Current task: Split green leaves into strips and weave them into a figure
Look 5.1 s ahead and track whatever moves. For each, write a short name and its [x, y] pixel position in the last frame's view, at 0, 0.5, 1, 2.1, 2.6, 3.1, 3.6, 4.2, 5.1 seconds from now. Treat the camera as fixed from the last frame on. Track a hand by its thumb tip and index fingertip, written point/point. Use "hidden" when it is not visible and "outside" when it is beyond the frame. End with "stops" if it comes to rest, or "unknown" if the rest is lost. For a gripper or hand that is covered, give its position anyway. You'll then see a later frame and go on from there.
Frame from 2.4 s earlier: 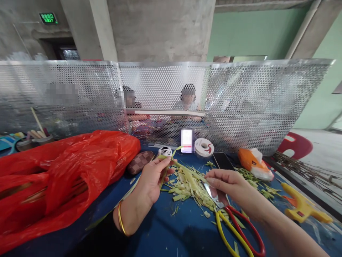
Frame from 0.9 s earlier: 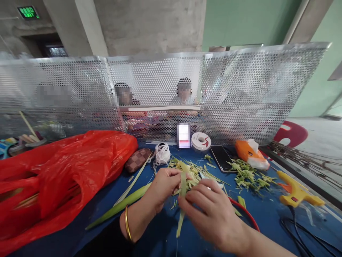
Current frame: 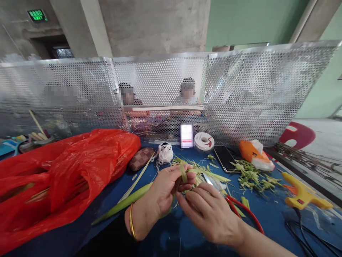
woven green leaf-strip figure: [183, 173] [188, 174] [188, 171] [192, 171] [188, 171] [188, 174] [194, 175] stops
left hand: [191, 168]/[191, 173] [194, 167]/[195, 171] [191, 165]/[192, 166] [194, 169]/[194, 174] [185, 167]/[191, 170] [186, 169]/[192, 173] [202, 174]/[200, 184] [196, 175]/[197, 181] [197, 178]/[198, 184]
right hand: [186, 207]/[177, 199] [201, 180]/[198, 183] [197, 172]/[195, 175] [198, 168]/[200, 175] [196, 173]/[200, 174] [201, 177]/[193, 179] [198, 172]/[204, 179] [209, 172]/[198, 175] [204, 175]/[201, 182]

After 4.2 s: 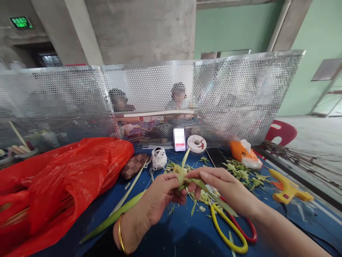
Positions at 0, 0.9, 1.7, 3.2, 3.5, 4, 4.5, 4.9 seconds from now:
woven green leaf-strip figure: [183, 181] [185, 179] [187, 176] [185, 174] [184, 175] [183, 175] stops
left hand: [186, 180]/[188, 186] [188, 183]/[189, 190] [194, 183]/[193, 183] [187, 180]/[187, 179] [187, 181]/[186, 181] [187, 181]/[187, 181] [181, 173]/[180, 174] [181, 175]/[182, 175]
right hand: [198, 176]/[188, 180] [194, 180]/[192, 187] [194, 178]/[195, 185] [189, 177]/[191, 181] [191, 175]/[192, 175] [199, 168]/[201, 176] [198, 182]/[204, 191] [195, 178]/[205, 190]

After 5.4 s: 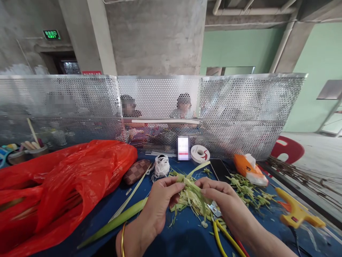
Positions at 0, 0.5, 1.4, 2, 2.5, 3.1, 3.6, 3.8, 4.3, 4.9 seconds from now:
woven green leaf-strip figure: [189, 183] [190, 184] [188, 181] [190, 183] [191, 186] [192, 187] [192, 191] [190, 193] [188, 191] [186, 184]
left hand: [188, 184]/[187, 183] [188, 187]/[189, 185] [187, 184]/[186, 186] [190, 188]/[186, 192] [193, 192]/[191, 196] [196, 194]/[194, 199] [202, 201]/[197, 207] [191, 185]/[193, 204] [188, 185]/[186, 202] [190, 185]/[188, 195]
right hand: [200, 190]/[211, 202] [200, 189]/[200, 192] [199, 185]/[198, 189] [198, 189]/[199, 187] [196, 190]/[200, 193] [197, 190]/[199, 192] [194, 193]/[190, 185] [191, 195]/[192, 192] [193, 191]/[191, 190] [191, 191]/[189, 191]

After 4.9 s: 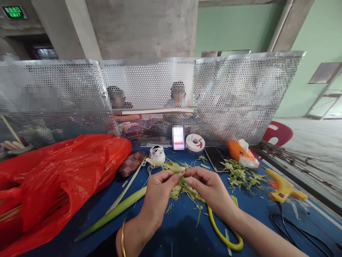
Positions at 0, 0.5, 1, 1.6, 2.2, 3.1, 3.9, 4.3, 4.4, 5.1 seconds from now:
woven green leaf-strip figure: [180, 173] [184, 174] [184, 174] [184, 176] [183, 177] [188, 188] [181, 170] [181, 170] [181, 171] [177, 168]
left hand: [183, 173]/[182, 183] [187, 172]/[185, 168] [188, 174]/[190, 189] [191, 179]/[184, 190] [190, 187]/[185, 193] [199, 192]/[200, 211] [183, 174]/[189, 168] [183, 174]/[190, 169] [184, 175]/[191, 170] [180, 170]/[186, 168]
right hand: [184, 179]/[183, 179] [183, 178]/[190, 184] [184, 179]/[187, 189] [190, 180]/[188, 185] [192, 176]/[191, 184] [185, 180]/[188, 186] [179, 184]/[179, 191] [177, 184]/[178, 190] [177, 185]/[179, 193] [193, 175]/[190, 178]

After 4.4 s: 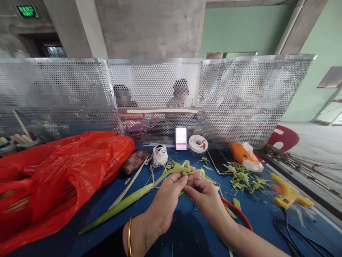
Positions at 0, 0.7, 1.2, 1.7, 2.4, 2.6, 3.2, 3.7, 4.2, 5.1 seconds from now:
woven green leaf-strip figure: [184, 171] [181, 167] [182, 174] [183, 174] [185, 177] [191, 184] [191, 187] [188, 179] [187, 172] [184, 174]
left hand: [188, 175]/[195, 170] [184, 169]/[189, 168] [191, 175]/[190, 181] [191, 175]/[193, 184] [195, 182]/[192, 193] [203, 196]/[199, 205] [206, 203]/[207, 212] [195, 181]/[199, 186] [192, 176]/[195, 174] [190, 175]/[193, 175]
right hand: [180, 184]/[182, 192] [197, 175]/[194, 179] [193, 178]/[194, 191] [194, 178]/[192, 184] [197, 176]/[201, 186] [196, 177]/[195, 182] [190, 186]/[195, 190] [204, 169]/[202, 172] [180, 188]/[178, 197] [181, 192]/[182, 204]

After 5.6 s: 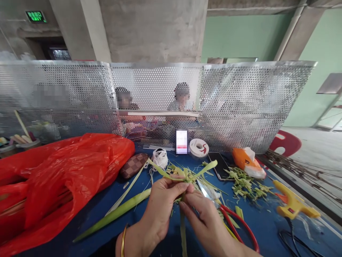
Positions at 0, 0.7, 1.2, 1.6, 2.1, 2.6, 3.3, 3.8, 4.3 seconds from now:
woven green leaf-strip figure: [183, 181] [191, 182] [190, 183] [190, 186] [192, 183] [189, 182] [195, 190] [193, 191] [189, 181]
left hand: [192, 183]/[188, 182] [199, 190]/[196, 188] [201, 191]/[198, 208] [201, 194]/[199, 210] [200, 193]/[197, 198] [194, 183]/[188, 194] [206, 198]/[195, 217] [209, 213]/[201, 224] [195, 182]/[194, 197]
right hand: [183, 201]/[190, 217] [197, 175]/[199, 189] [196, 180]/[199, 189] [195, 181]/[200, 190] [198, 173]/[198, 185] [197, 188]/[210, 202] [191, 188]/[194, 192] [192, 193]/[198, 197] [206, 172]/[204, 180]

